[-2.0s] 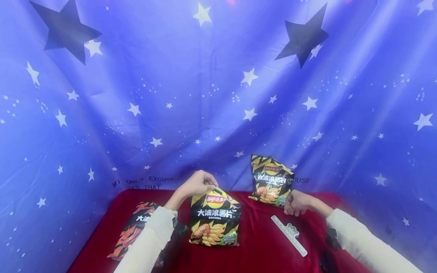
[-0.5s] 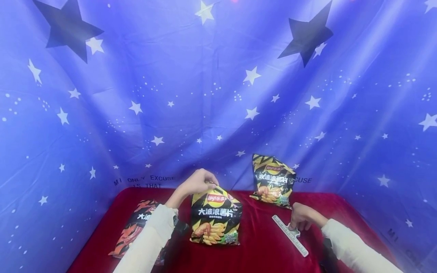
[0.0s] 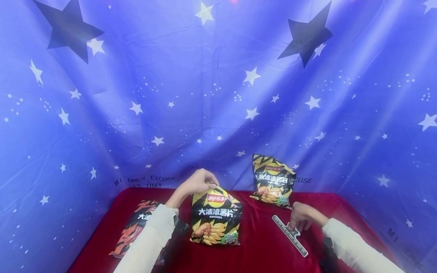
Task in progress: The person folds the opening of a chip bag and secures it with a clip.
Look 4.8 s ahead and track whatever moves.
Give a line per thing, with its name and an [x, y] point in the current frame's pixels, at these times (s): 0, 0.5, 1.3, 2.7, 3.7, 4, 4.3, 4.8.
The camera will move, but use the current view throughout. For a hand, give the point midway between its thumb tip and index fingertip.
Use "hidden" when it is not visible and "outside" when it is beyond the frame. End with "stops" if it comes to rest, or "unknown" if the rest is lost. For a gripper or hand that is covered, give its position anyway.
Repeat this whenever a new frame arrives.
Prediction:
silver metal bag clip: [290, 235] [291, 235] [290, 236] [280, 218] [249, 201] [243, 201] [239, 200] [236, 198]
right hand: [296, 228] [296, 231] [296, 231] [290, 212] [256, 195] [249, 195] [246, 193] [243, 192]

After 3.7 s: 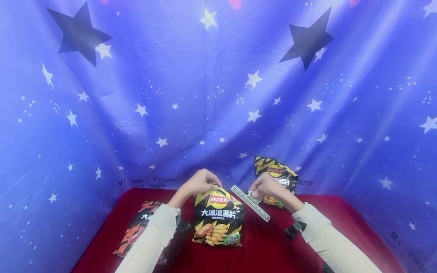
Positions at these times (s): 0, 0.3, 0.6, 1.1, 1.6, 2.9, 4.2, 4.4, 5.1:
silver metal bag clip: [251, 202] [245, 202] [241, 201] [238, 199] [234, 198] [231, 199] stops
right hand: [258, 196] [251, 196] [248, 194] [245, 193] [242, 193] stops

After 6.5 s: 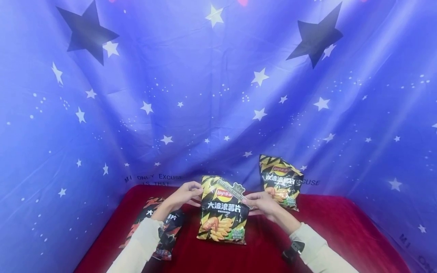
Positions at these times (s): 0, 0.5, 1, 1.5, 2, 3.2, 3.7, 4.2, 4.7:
silver metal bag clip: [234, 192] [235, 190] [227, 188] [221, 193] [219, 194] [217, 196] stops
yellow and black chip bag: [224, 211] [224, 210] [214, 208] [208, 212] [207, 213] stops
left hand: [209, 191] [209, 190] [202, 186] [198, 192] [197, 194] [194, 196] [194, 199] stops
right hand: [247, 202] [247, 201] [239, 198] [232, 202] [230, 204] [232, 206] stops

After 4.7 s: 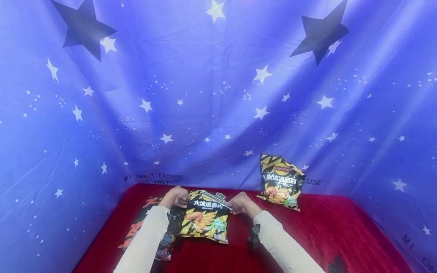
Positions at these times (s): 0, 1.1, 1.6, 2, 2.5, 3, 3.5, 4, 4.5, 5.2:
yellow and black chip bag: [281, 181] [281, 181] [281, 181] [281, 181] [282, 181] [281, 182] [274, 181] [261, 186] [255, 200] [253, 211]
left hand: [195, 200] [238, 159] [254, 168] [260, 177] [266, 180] [268, 182] [262, 180] [252, 185] [244, 199] [242, 212]
right hand: [233, 207] [279, 149] [318, 161] [312, 178] [307, 183] [305, 183] [299, 179] [287, 182] [281, 198] [279, 209]

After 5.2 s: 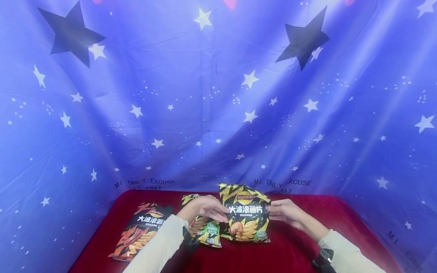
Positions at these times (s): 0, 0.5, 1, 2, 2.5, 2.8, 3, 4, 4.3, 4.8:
left hand: [235, 214] [227, 203] [245, 187] [250, 190] [254, 192] stops
right hand: [271, 210] [267, 207] [266, 200] [263, 199] [259, 194] [255, 195] [254, 194] [266, 200] stops

